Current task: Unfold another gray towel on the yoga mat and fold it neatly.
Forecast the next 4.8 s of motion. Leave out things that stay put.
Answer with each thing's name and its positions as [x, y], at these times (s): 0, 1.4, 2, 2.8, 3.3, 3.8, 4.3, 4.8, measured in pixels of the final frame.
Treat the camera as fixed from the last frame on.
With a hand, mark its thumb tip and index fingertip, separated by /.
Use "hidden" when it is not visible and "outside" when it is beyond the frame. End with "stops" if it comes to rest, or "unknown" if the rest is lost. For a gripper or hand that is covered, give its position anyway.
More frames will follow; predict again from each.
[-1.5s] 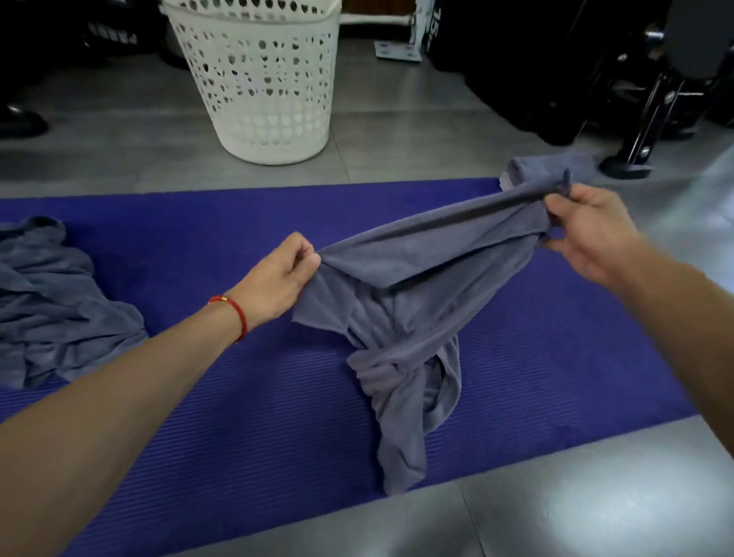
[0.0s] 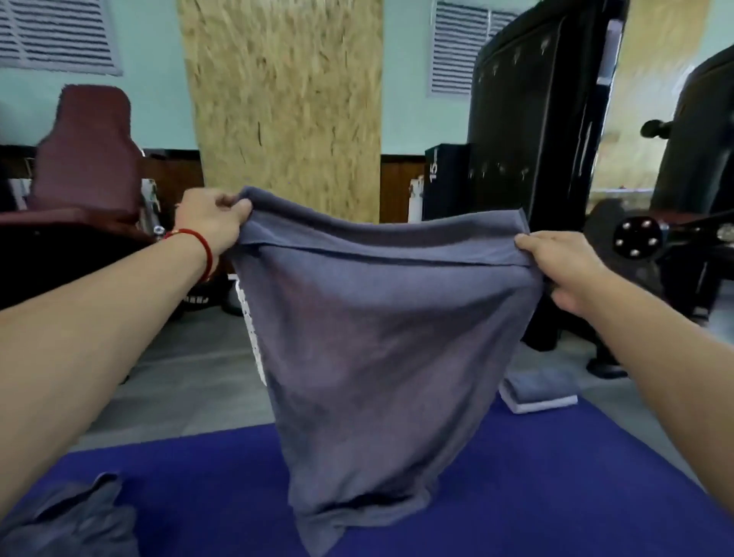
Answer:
gray towel with white logo: [384, 345] [536, 526] [533, 534] [479, 550] [463, 554] outside outside outside
left hand: [249, 204]/[247, 210] outside/[379, 494] [351, 543]/[346, 546] outside outside outside outside outside
right hand: [512, 239]/[505, 248] outside outside outside outside outside outside/[321, 551] [266, 501]/[272, 499]

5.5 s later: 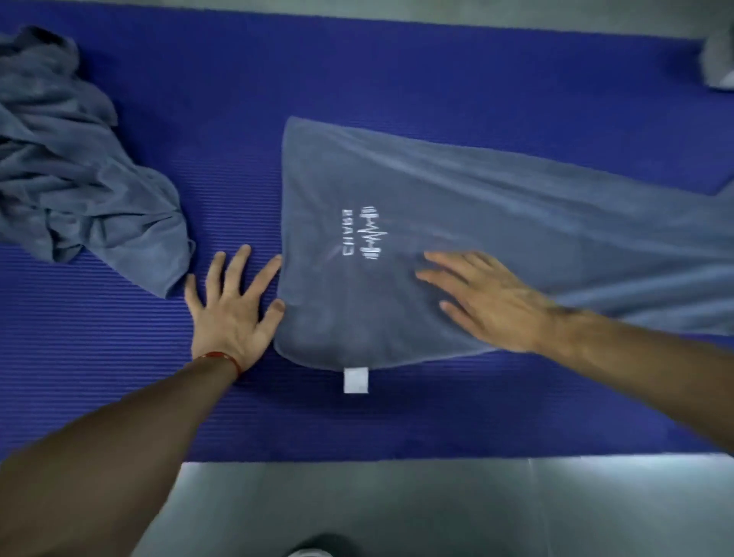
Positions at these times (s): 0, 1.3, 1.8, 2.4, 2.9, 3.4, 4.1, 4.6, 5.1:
gray towel with white logo: [528, 235] [601, 263] [586, 271] [562, 297] [555, 257] [560, 258] [577, 262] [574, 267] [586, 258]
left hand: [280, 302]/[277, 262] [287, 344]/[325, 326] [279, 357]/[316, 349] [321, 411]/[333, 382] [610, 332]/[641, 319] [652, 301]/[678, 274] [647, 308]/[674, 273] [642, 309]/[668, 271] [643, 309]/[665, 272]
right hand: [442, 298]/[425, 270] [554, 329]/[546, 305] [624, 362]/[592, 325] [594, 423]/[571, 381] outside outside outside outside outside

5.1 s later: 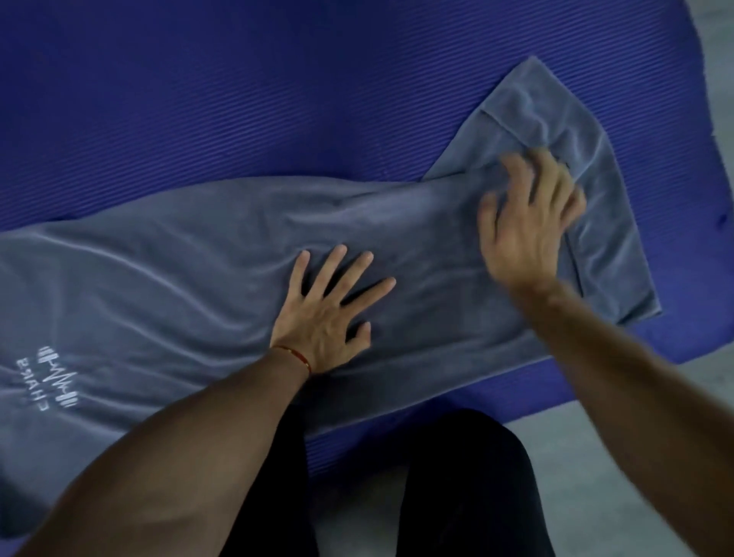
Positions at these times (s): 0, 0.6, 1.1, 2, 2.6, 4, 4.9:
gray towel with white logo: [281, 304] [284, 297] [282, 296] [290, 287] [283, 295] [294, 296] [175, 409]
left hand: [369, 324]/[386, 275] [367, 322]/[387, 275] [366, 324]/[385, 277] [254, 277]/[244, 244] [244, 303]/[236, 258] outside outside
right hand: [488, 195]/[506, 161] [534, 68]/[557, 25] [440, 193]/[469, 142] [451, 195]/[478, 144] [453, 190]/[483, 140] [51, 506]/[43, 445] outside/[7, 526]

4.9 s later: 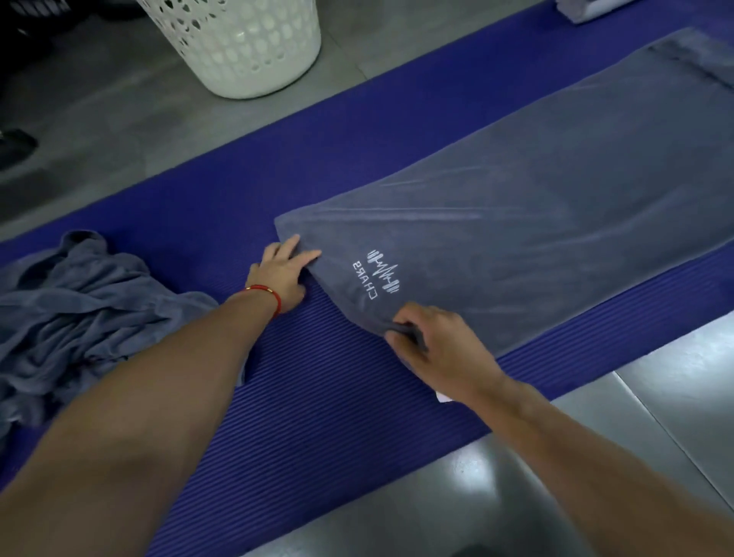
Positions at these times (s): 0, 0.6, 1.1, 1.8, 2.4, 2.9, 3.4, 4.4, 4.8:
gray towel with white logo: [539, 207] [634, 181] [651, 177] [676, 135] [674, 140] [680, 139] [692, 132] outside outside
left hand: [300, 289]/[316, 251] [442, 108]/[437, 108] [646, 6]/[652, 2] [677, 21]/[674, 28] [669, 40]/[667, 41] [684, 3]/[681, 9] [680, 32]/[691, 31] outside outside
right hand: [391, 330]/[402, 334] [724, 206]/[710, 223] outside outside outside outside outside outside outside

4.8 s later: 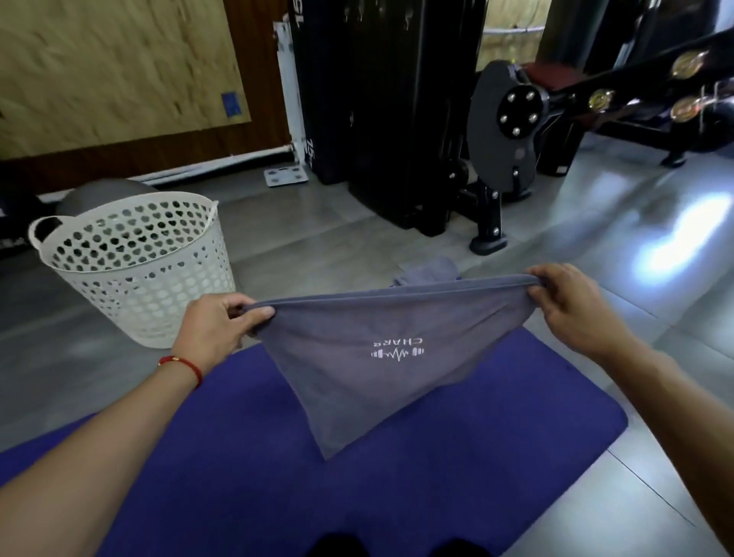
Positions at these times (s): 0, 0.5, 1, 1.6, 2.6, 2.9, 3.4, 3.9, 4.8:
gray towel with white logo: [378, 356] [375, 360] [376, 299] [375, 396] [369, 390] [370, 391] [368, 391] [369, 393] [378, 391]
left hand: [270, 309]/[266, 318] [267, 288]/[266, 297] [277, 294]/[277, 305] [308, 501]/[304, 516] [313, 377]/[295, 365] [314, 375]/[296, 364] [313, 375]/[296, 363] [313, 378]/[296, 363] [308, 368]/[287, 360]
right hand: [537, 291]/[527, 280] [476, 269]/[473, 272] [473, 278]/[467, 277] [481, 462]/[473, 459] [412, 313]/[406, 312] [410, 321]/[407, 317] [410, 319]/[408, 317] [418, 315]/[413, 313] [355, 380]/[361, 355]

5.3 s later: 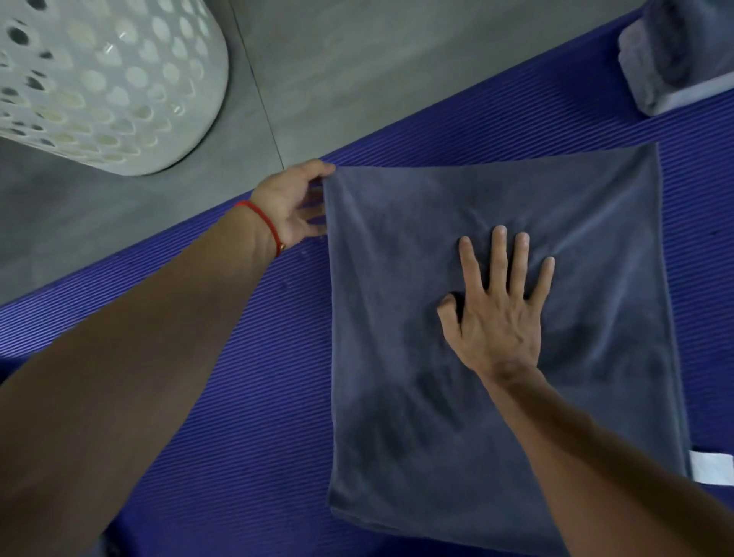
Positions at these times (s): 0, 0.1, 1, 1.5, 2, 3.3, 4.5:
gray towel with white logo: [499, 345] [499, 345] [483, 347] [484, 354] [491, 369] [480, 434] [474, 354]
left hand: [339, 175]/[338, 181] [334, 179]/[336, 184] [377, 333]/[369, 290] [347, 483]/[318, 443] [349, 504]/[334, 503] [300, 379]/[300, 370] [338, 284]/[320, 262]
right hand: [455, 294]/[477, 240] [454, 294]/[476, 240] [452, 308]/[473, 244] [668, 525]/[694, 525] [694, 550]/outside [733, 449]/outside [618, 332]/[670, 340]

